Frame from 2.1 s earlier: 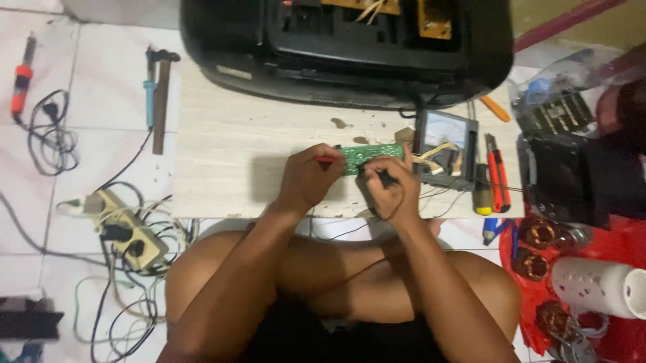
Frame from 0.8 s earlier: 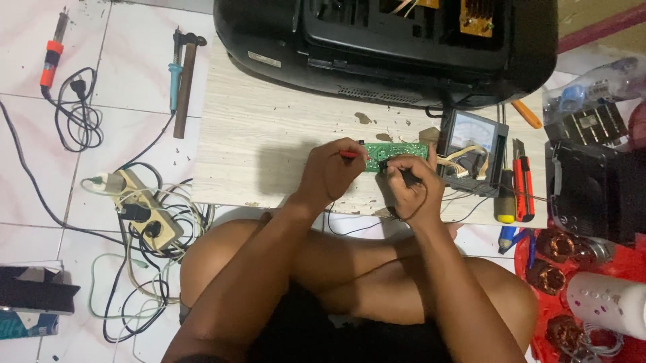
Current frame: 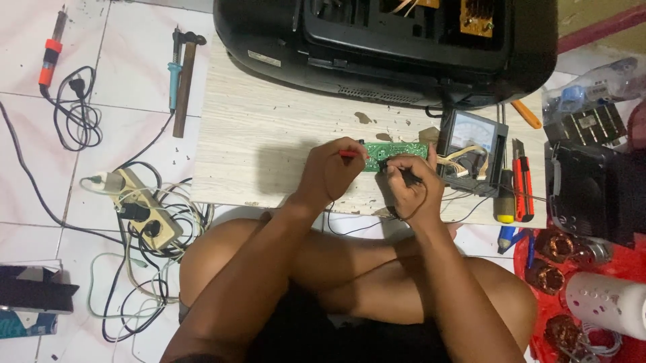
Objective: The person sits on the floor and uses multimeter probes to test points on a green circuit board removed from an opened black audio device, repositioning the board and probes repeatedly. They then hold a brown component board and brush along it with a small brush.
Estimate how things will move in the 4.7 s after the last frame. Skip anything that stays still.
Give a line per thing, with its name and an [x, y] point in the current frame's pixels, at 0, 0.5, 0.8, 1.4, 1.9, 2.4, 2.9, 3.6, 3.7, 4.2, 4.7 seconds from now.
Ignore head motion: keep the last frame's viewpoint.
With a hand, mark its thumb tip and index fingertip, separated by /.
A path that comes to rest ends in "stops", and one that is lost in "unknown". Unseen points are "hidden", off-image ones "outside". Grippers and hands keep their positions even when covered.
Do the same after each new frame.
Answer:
black multimeter probe: [408, 176] [409, 176] [409, 177] [410, 177] [408, 177] [408, 176] [409, 177] [421, 175] [416, 174] [407, 178] [428, 173]
right hand: [391, 165]/[390, 167] [391, 164]/[389, 167] [390, 164]/[390, 167] [394, 163]/[391, 166] [394, 164]/[392, 168] [393, 164]/[391, 166] [392, 165]/[391, 168] [407, 162]/[403, 160] [397, 165]/[400, 157] [386, 167]/[392, 171] [411, 161]/[411, 161]

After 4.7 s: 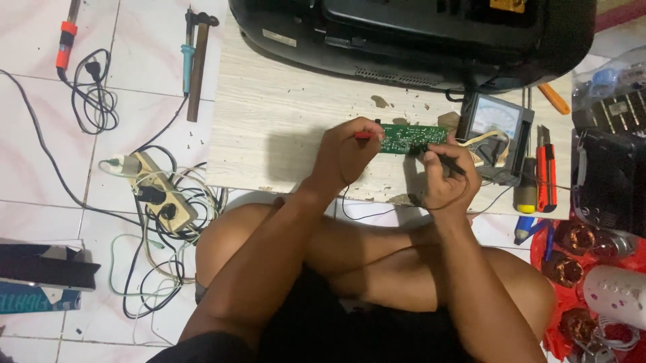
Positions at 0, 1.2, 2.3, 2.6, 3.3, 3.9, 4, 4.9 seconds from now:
green and brown circuit board with wires: [412, 139] [410, 136] [402, 113] [404, 128] [407, 134] [417, 132] [419, 132] [394, 129]
red multimeter probe: [363, 135] [365, 128] [333, 121] hidden hidden hidden hidden [361, 124]
black multimeter probe: [448, 162] [467, 157] [484, 150] [476, 152] [479, 154] [480, 152] [479, 153] [465, 147]
left hand: [378, 141]/[384, 136] [382, 125]/[386, 115] [370, 108]/[371, 118] [379, 113]/[379, 129] [383, 123]/[386, 136] [391, 132]/[390, 144] [389, 133]/[388, 144] [379, 147]/[379, 124]
right hand: [430, 150]/[430, 150] [456, 146]/[455, 135] [465, 139]/[480, 126] [448, 142]/[471, 126] [446, 142]/[474, 127] [443, 141]/[474, 126] [445, 141]/[474, 127] [461, 142]/[454, 129]

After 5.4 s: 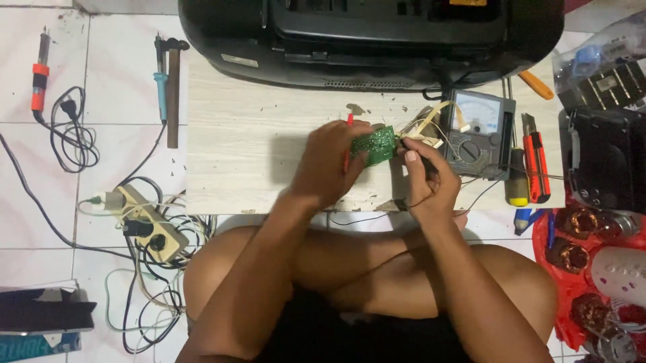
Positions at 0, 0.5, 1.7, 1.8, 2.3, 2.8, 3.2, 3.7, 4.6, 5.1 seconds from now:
black multimeter probe: [422, 161] [419, 166] [417, 169] stops
left hand: [365, 156]/[374, 130] [369, 139]/[370, 112] [363, 152]/[364, 151] [364, 154]/[362, 152] [362, 151]/[363, 151] [363, 154]/[363, 149] stops
right hand: [412, 152]/[406, 142] [407, 152]/[407, 149] [401, 158]/[401, 157] [401, 158]/[400, 157] [400, 158]/[399, 158] [399, 158]/[398, 159] [398, 161]/[397, 161] [399, 163]/[397, 161] [398, 158]/[398, 160] [396, 158]/[397, 160]

